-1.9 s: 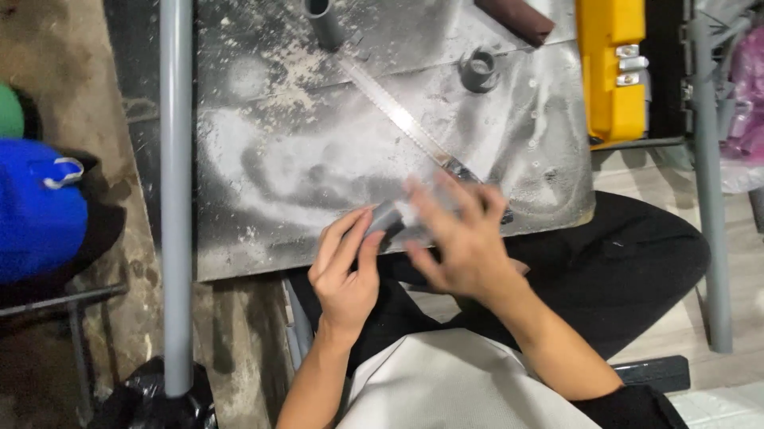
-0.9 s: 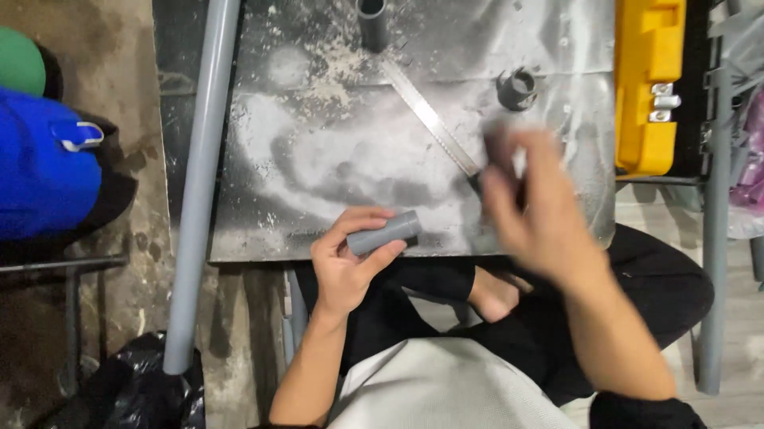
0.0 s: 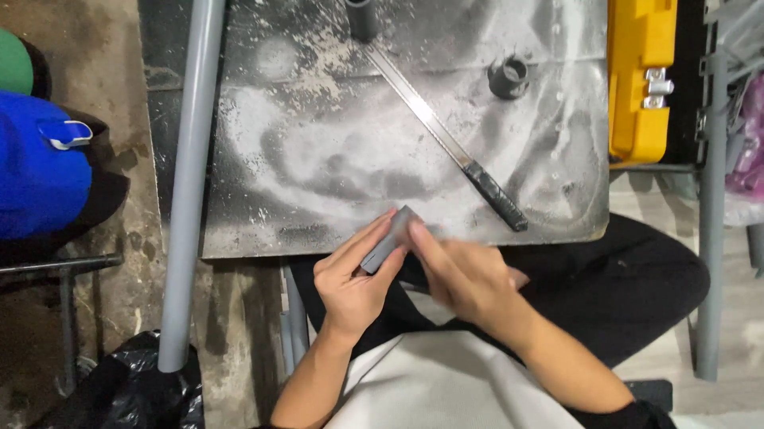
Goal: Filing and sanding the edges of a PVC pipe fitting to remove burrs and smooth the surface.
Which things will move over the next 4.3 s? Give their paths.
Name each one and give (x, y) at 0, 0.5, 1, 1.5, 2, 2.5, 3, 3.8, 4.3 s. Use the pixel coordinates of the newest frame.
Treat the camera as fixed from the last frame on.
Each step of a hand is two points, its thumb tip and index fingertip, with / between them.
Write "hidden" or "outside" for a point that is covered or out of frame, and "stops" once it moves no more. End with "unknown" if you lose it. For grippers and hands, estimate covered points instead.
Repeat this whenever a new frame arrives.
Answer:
maroon sandpaper roll: (414, 234) (423, 212) (444, 209) (414, 235) (418, 205) (450, 191) (431, 232) (460, 185) (537, 167)
left hand: (409, 241)/(390, 216) (410, 241)/(386, 218) (409, 241)/(386, 217) (407, 237)/(392, 217) (409, 234)/(400, 221) (405, 237)/(396, 236) (414, 235)/(390, 231) (412, 240)/(388, 231) (411, 244)/(387, 217)
right hand: (425, 244)/(402, 220) (436, 224)/(425, 196) (451, 217)/(445, 192) (429, 240)/(412, 216) (437, 226)/(415, 199) (459, 210)/(450, 174) (451, 249)/(427, 232) (472, 199)/(461, 172) (525, 171)/(544, 136)

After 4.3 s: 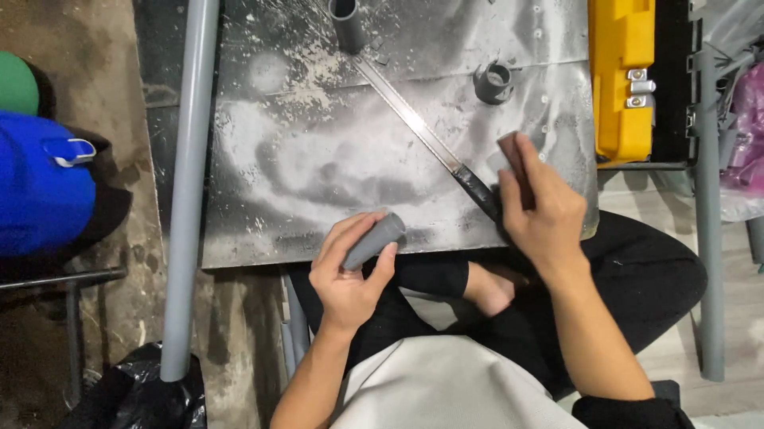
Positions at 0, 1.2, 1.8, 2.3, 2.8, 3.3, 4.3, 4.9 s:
short gray PVC pipe piece: (374, 241) (364, 185) (371, 182) (367, 187) (368, 181) (369, 180) (369, 172) (370, 171)
maroon sandpaper roll: (516, 164) (519, 145) stops
black-handled saw blade: (434, 145) (443, 156) (392, 167) (377, 163) (374, 163) (372, 160) (366, 155) (357, 149)
left hand: (396, 241)/(372, 215) (379, 183)/(368, 162) (381, 181)/(372, 156) (384, 183)/(375, 169) (379, 177)/(373, 164) (382, 179)/(374, 161) (377, 176)/(369, 158) (374, 177)/(366, 158)
right hand: (504, 169)/(520, 134) (470, 193)/(482, 193) (424, 220)/(423, 211) (412, 210)/(411, 199) (407, 208)/(407, 195) (404, 205)/(401, 191) (392, 198)/(397, 187) (384, 197)/(392, 187)

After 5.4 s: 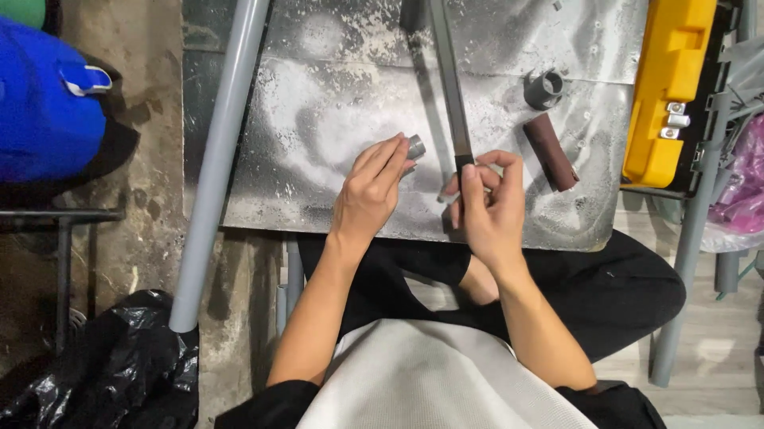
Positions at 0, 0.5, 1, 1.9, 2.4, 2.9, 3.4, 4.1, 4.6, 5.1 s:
short gray PVC pipe piece: (412, 149) (416, 150) (399, 152) (397, 154) (412, 148) stops
black-handled saw blade: (455, 107) (431, 116) (406, 106) (407, 120) (411, 121) (413, 130) (416, 132) (424, 150) (434, 126) (411, 119)
right hand: (475, 171)/(480, 158) (455, 178)/(444, 185) (429, 166)/(436, 176) (428, 178)/(437, 189) (428, 174)/(434, 186) (433, 187)/(440, 201) (434, 194)/(445, 208) (442, 208)/(452, 216) (451, 199)/(444, 184) (429, 176)/(430, 176)

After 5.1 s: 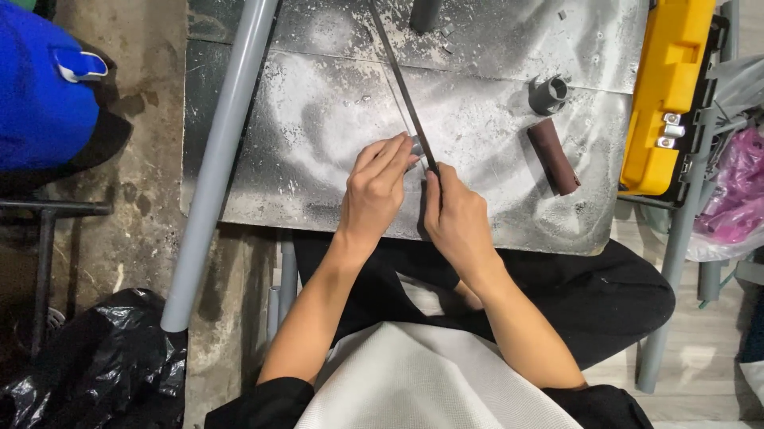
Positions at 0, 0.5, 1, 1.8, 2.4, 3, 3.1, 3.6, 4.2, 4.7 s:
black-handled saw blade: (413, 116) (411, 113) (420, 113) (418, 138) (430, 145) (424, 147) (426, 154) (434, 146) (423, 143) (426, 142)
left hand: (414, 155)/(414, 138) (414, 158)/(417, 140) (418, 158)/(423, 142) (412, 168)/(418, 151) (417, 163)/(418, 146) (416, 162)/(416, 145) (416, 164)/(418, 147) (413, 161)/(419, 146) (418, 165)/(419, 149) (419, 166)/(425, 150)
right hand: (430, 173)/(429, 174) (428, 170)/(428, 175) (432, 175)/(435, 183) (429, 189)/(433, 197) (447, 207)/(446, 204) (439, 208)/(444, 205) (441, 213)/(448, 212) (447, 207)/(448, 207) (440, 207)/(442, 204) (440, 202)/(441, 208)

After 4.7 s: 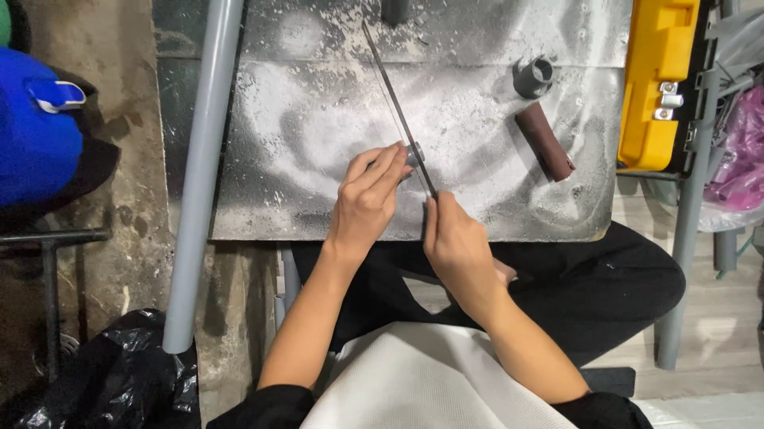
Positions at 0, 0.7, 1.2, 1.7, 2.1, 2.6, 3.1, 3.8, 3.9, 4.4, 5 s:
black-handled saw blade: (411, 139) (409, 140) (427, 147) (422, 157) (416, 143) (412, 139) (418, 151) (441, 135) (436, 148) (428, 169) (436, 165)
left hand: (407, 164)/(410, 147) (404, 165)/(407, 148) (414, 170)/(415, 154) stops
right hand: (429, 200)/(432, 205) (423, 192)/(428, 201) (441, 208)/(442, 206) (440, 219)/(442, 213) (431, 207)/(434, 202) (431, 198)/(432, 201) (435, 210)/(437, 211) (449, 196)/(445, 193) (452, 214)/(450, 209) (444, 229)/(447, 221) (448, 224)/(452, 229)

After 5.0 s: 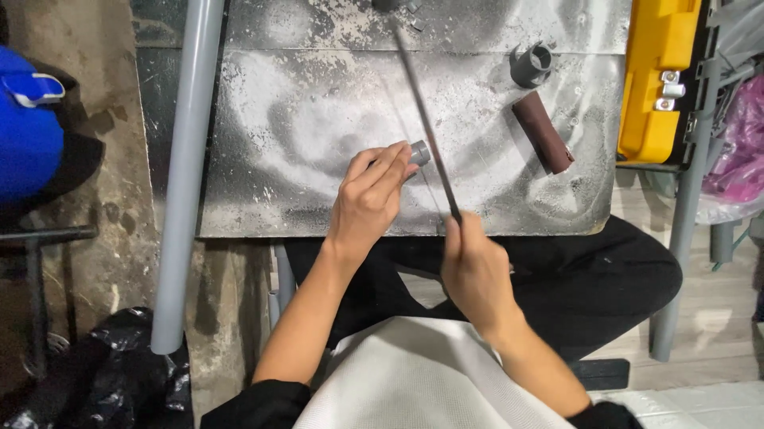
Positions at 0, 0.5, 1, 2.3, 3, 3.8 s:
black-handled saw blade: (436, 157) (431, 173) (417, 137) (435, 168) (424, 162) (415, 139)
right hand: (448, 220)/(452, 225) (447, 236)/(448, 238) (438, 205)/(439, 209) (457, 229)/(457, 238) (444, 226)/(446, 229) (432, 199)/(435, 211)

